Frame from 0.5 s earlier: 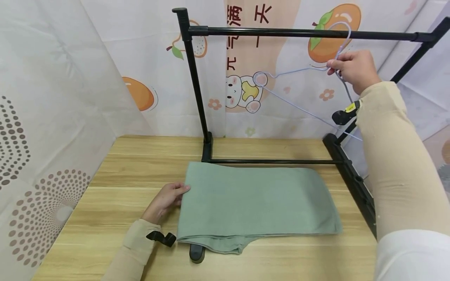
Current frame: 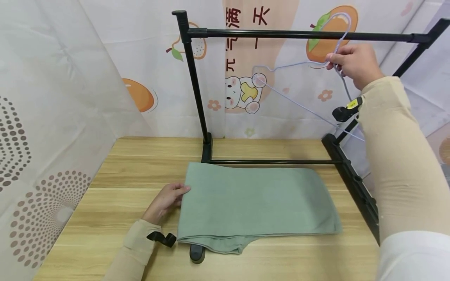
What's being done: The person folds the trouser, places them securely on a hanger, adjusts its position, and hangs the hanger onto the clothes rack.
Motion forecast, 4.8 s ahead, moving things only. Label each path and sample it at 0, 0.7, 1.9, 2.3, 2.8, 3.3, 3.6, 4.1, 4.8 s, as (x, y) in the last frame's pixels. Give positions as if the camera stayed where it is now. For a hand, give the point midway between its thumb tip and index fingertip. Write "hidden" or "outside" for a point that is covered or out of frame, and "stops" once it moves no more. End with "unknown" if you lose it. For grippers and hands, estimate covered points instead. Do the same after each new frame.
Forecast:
light blue wire hanger: (323, 81) (322, 88) (314, 122) (306, 142) (291, 166) (290, 178) (286, 179) (264, 183) (237, 190)
right hand: (328, 56) (322, 67) (313, 105) (306, 123) (296, 154) (294, 164) (291, 165) (273, 165) (249, 173)

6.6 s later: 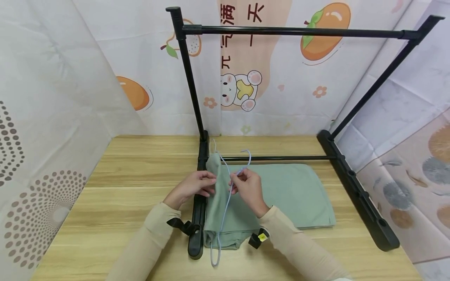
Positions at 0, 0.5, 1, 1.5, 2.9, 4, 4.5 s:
left hand: (214, 182) (212, 173) (220, 194) (217, 220) (213, 181) (207, 170) (200, 169)
right hand: (229, 178) (230, 178) (230, 178) (232, 179) (230, 179) (226, 184) (221, 190)

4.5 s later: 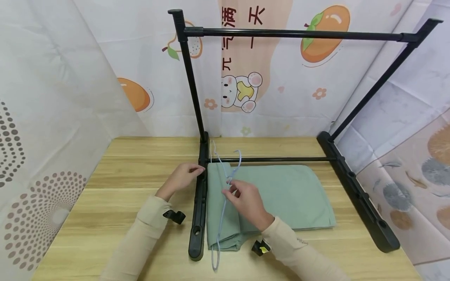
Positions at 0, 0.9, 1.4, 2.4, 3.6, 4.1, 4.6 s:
light blue wire hanger: (222, 195) (205, 197) (198, 196) (195, 195) (193, 198) (193, 198) (198, 197)
left hand: (201, 170) (192, 166) (192, 164) (193, 170) (192, 170) (191, 170) (196, 166)
right hand: (222, 191) (199, 206) (190, 210) (184, 210) (228, 188) (225, 195) (208, 184)

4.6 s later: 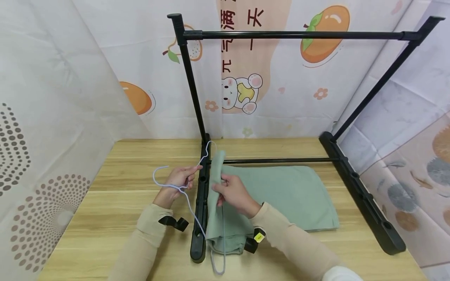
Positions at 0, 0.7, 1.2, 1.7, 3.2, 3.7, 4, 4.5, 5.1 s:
light blue wire hanger: (199, 199) (199, 204) (202, 197) (206, 195) (212, 195) stops
sage green trousers: (271, 197) (260, 193) (247, 195) (256, 188) (265, 200) (262, 201) (262, 204) stops
left hand: (197, 168) (206, 169) (202, 164) (206, 163) (212, 166) stops
right hand: (209, 185) (204, 170) (229, 159) (265, 154) (293, 194) (289, 206) (290, 220) (288, 186) (292, 193)

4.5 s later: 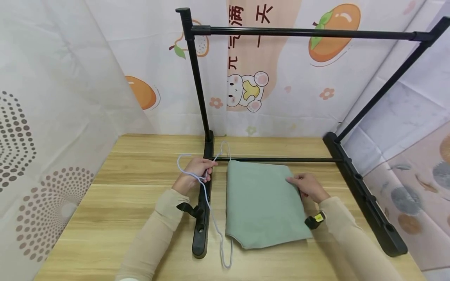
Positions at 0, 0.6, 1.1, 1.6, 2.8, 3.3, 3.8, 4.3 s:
right hand: (291, 185) (295, 193) (290, 191) (287, 191) (284, 188) (273, 196) (258, 216) (251, 223)

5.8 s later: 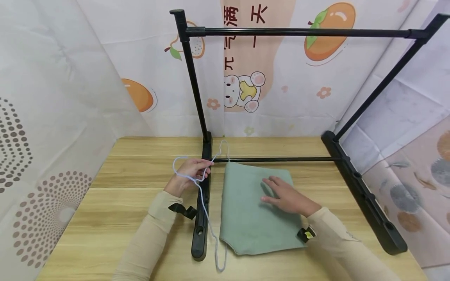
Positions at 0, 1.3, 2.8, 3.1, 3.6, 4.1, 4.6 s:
light blue wire hanger: (208, 195) (212, 195) (214, 194) (217, 191) (227, 162) (244, 136) (254, 119)
sage green trousers: (259, 208) (259, 208) (261, 207) (261, 206) (251, 193) (249, 186) (255, 173)
left hand: (210, 165) (213, 164) (216, 162) (218, 156) (223, 130) (222, 107) (220, 94)
right hand: (262, 190) (222, 203) (206, 220) (209, 214) (220, 193) (252, 157) (282, 127)

